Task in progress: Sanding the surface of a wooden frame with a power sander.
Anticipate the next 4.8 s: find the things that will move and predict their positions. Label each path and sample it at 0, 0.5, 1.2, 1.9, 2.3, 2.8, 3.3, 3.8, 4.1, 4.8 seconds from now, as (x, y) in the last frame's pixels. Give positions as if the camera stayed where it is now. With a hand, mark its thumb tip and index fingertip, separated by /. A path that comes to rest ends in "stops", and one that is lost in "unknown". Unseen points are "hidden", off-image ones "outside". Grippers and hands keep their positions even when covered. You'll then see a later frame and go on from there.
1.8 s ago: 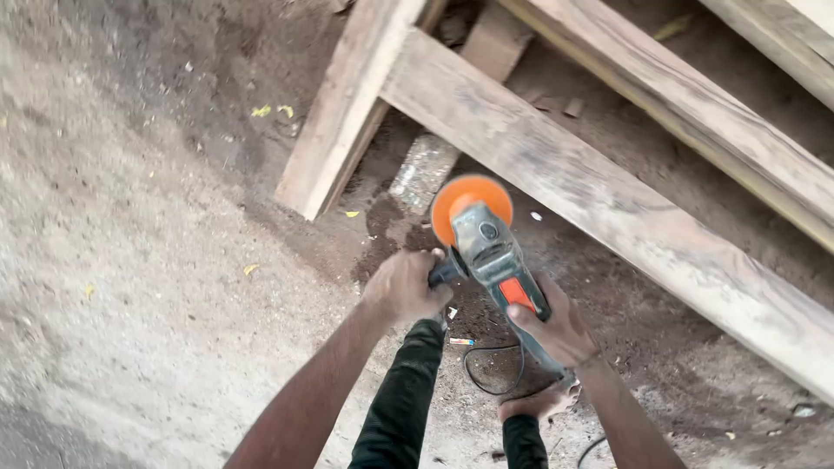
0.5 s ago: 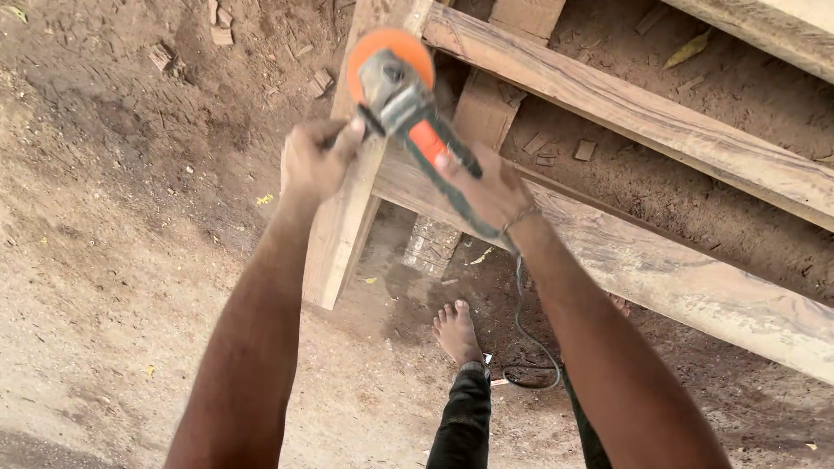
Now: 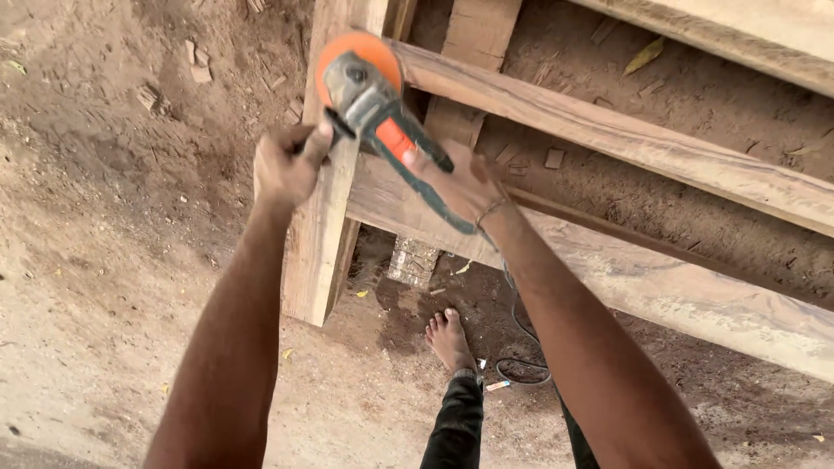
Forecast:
power sander with orange disc: (375, 113) (374, 163) (353, 205) (371, 194) (362, 206) (379, 175) (361, 221) (341, 286) (384, 180) (357, 231)
left hand: (329, 118)/(329, 135) (336, 178)/(336, 194) (313, 224)/(321, 233) (334, 208)/(337, 223) (323, 219)/(328, 225) (337, 187)/(338, 207) (324, 240)/(328, 247) (310, 303)/(319, 303) (337, 200)/(343, 206) (317, 254)/(322, 254)
right hand: (410, 160)/(425, 163) (407, 203)/(426, 165) (387, 242)/(404, 219) (404, 231)/(419, 213) (398, 238)/(410, 214) (410, 211)/(423, 201) (390, 254)/(407, 245) (370, 310)/(388, 299) (423, 222)/(441, 195) (390, 264)/(407, 259)

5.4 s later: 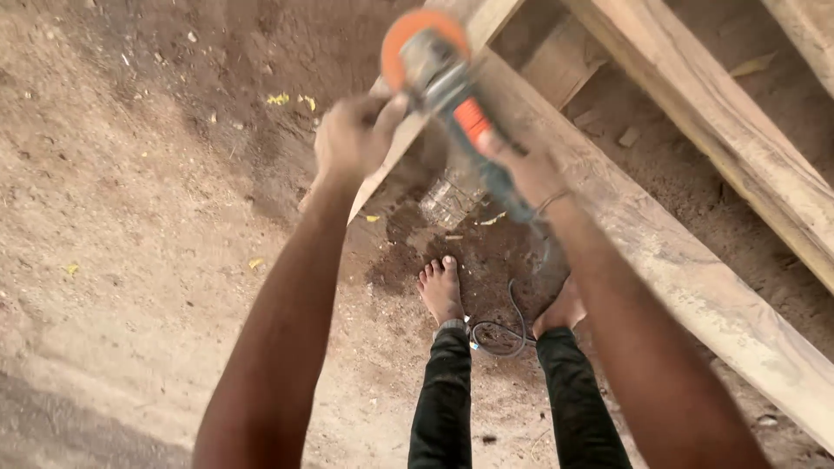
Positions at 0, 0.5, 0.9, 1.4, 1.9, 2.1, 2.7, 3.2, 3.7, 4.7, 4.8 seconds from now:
power sander with orange disc: (453, 94) (391, 163) (382, 189) (357, 219) (495, 142) (445, 187) (379, 253) (552, 187) (459, 192) (596, 130) (614, 148)
left hand: (395, 107)/(390, 111) (346, 177)/(343, 177) (340, 205)/(338, 206) (321, 231)/(323, 227) (437, 159)/(434, 156) (396, 206)/(396, 203) (343, 275)/(346, 269) (481, 227)/(472, 212) (418, 232)/(418, 224) (536, 154)/(526, 154) (545, 162)/(538, 160)
right hand: (480, 150)/(498, 133) (424, 201)/(433, 200) (411, 226)/(420, 219) (389, 244)/(410, 233) (529, 182)/(531, 173) (478, 221)/(489, 210) (411, 282)/(433, 262) (590, 232)/(607, 211) (501, 231)/(522, 202) (639, 180)/(651, 164) (646, 191)/(654, 176)

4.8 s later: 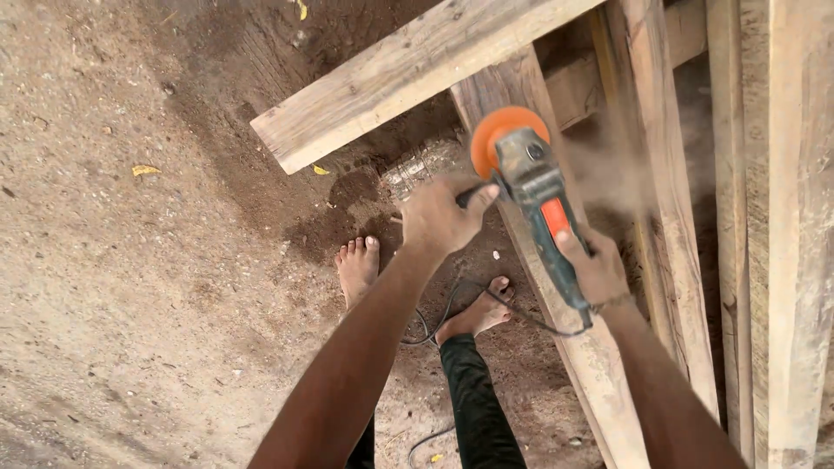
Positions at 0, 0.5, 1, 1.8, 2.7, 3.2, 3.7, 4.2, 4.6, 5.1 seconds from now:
power sander with orange disc: (541, 189) (508, 165) (513, 159) (528, 203) (471, 177) (463, 217) (466, 210) (510, 271) (497, 242) (531, 247)
left hand: (490, 183)/(479, 181) (464, 154)/(450, 149) (473, 153)/(459, 155) (497, 196)/(482, 191) (434, 187)/(422, 178) (427, 211)/(415, 202) (425, 204)/(412, 201) (478, 261)/(466, 255) (471, 234)/(458, 225) (510, 231)/(492, 221)
right hand: (556, 231)/(557, 223) (528, 203)/(529, 200) (530, 208)/(529, 205) (542, 250)/(537, 243) (493, 235)/(491, 229) (478, 258)/(474, 253) (478, 256)/(479, 251) (516, 315)/(509, 307) (500, 286)/(500, 273) (527, 297)/(530, 280)

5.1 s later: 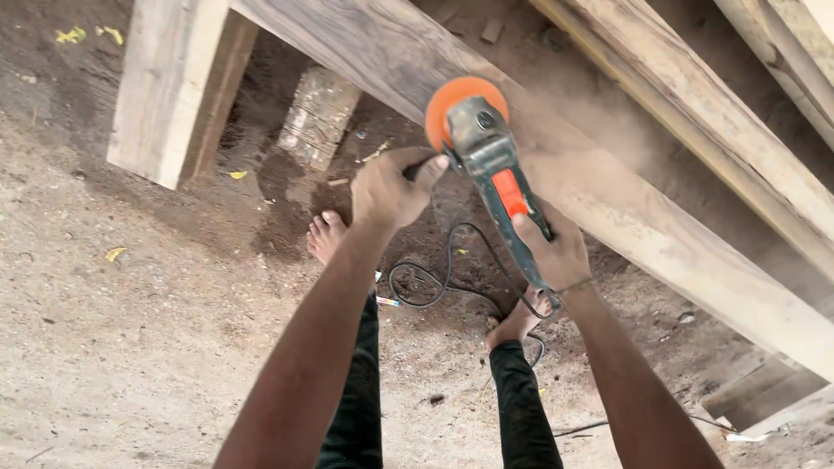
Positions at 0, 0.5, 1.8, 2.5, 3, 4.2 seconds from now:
power sander with orange disc: (493, 160) (536, 215) (561, 166) (436, 139) (443, 121) (653, 189)
left hand: (447, 159)/(434, 156) (496, 210)/(483, 209) (534, 162)/(517, 162) (395, 150)/(383, 140) (393, 126)/(384, 132) (623, 183)/(602, 181)
right hand: (516, 219)/(522, 195) (551, 264)/(548, 245) (590, 222)/(590, 197) (479, 198)/(487, 162) (489, 180)/(496, 152) (676, 239)/(669, 220)

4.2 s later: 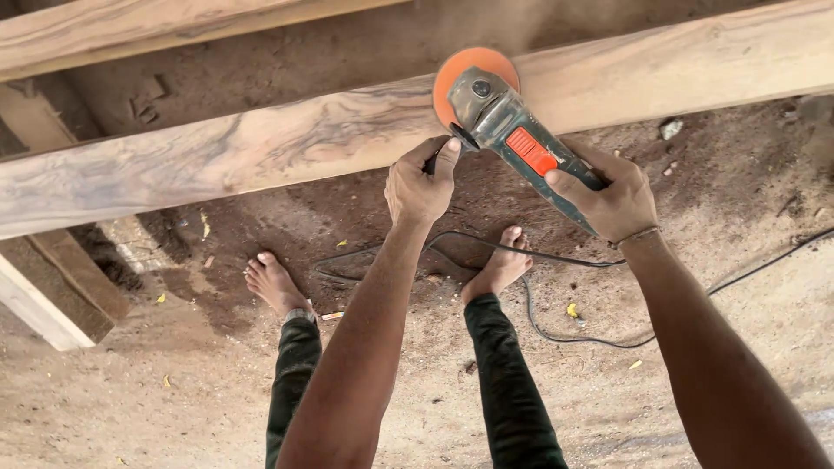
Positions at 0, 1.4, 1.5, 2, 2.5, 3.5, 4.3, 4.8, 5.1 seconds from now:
power sander with orange disc: (503, 125) (545, 167) (524, 171) (659, 172) (619, 187) (386, 214) (204, 246) (312, 220) (434, 189)
left hand: (457, 140)/(451, 142) (513, 157)/(497, 162) (493, 165)/(480, 168) (655, 154)/(622, 156) (641, 169)/(618, 162) (343, 212)/(333, 210) (133, 262)/(145, 257) (261, 234)/(262, 226) (388, 205)/(383, 206)
right hand: (546, 175)/(561, 142) (578, 224)/(548, 211) (562, 226)/(536, 211) (648, 229)/(628, 226) (607, 237)/(593, 233) (413, 263)/(410, 258) (246, 290)/(277, 273) (353, 268)/(384, 242) (473, 239)/(498, 242)

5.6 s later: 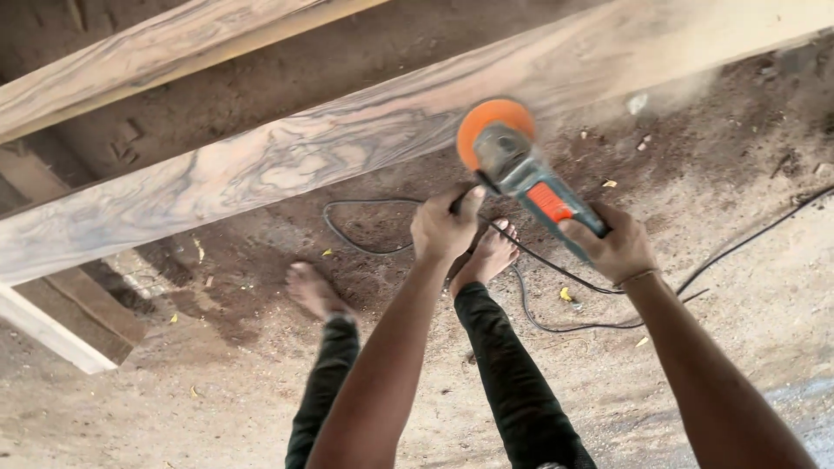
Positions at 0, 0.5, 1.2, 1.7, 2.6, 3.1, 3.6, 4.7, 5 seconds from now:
power sander with orange disc: (525, 179) (441, 192) (450, 152) (606, 117) (470, 118) (575, 90) (726, 39) (609, 53) (693, 24)
left hand: (482, 188)/(475, 188) (398, 209)/(401, 209) (410, 176)/(408, 178) (563, 137)/(552, 141) (440, 148)/(438, 157) (528, 113)/(522, 133) (682, 45)/(653, 68) (560, 79)/(550, 97) (643, 46)/(623, 69)
right hand: (563, 229)/(583, 234) (481, 230)/(493, 211) (500, 190)/(522, 173) (670, 158)/(676, 159) (531, 166)/(547, 142) (628, 139)/(643, 126) (755, 110)/(765, 113) (670, 102)/(670, 87) (757, 82)/(753, 59)

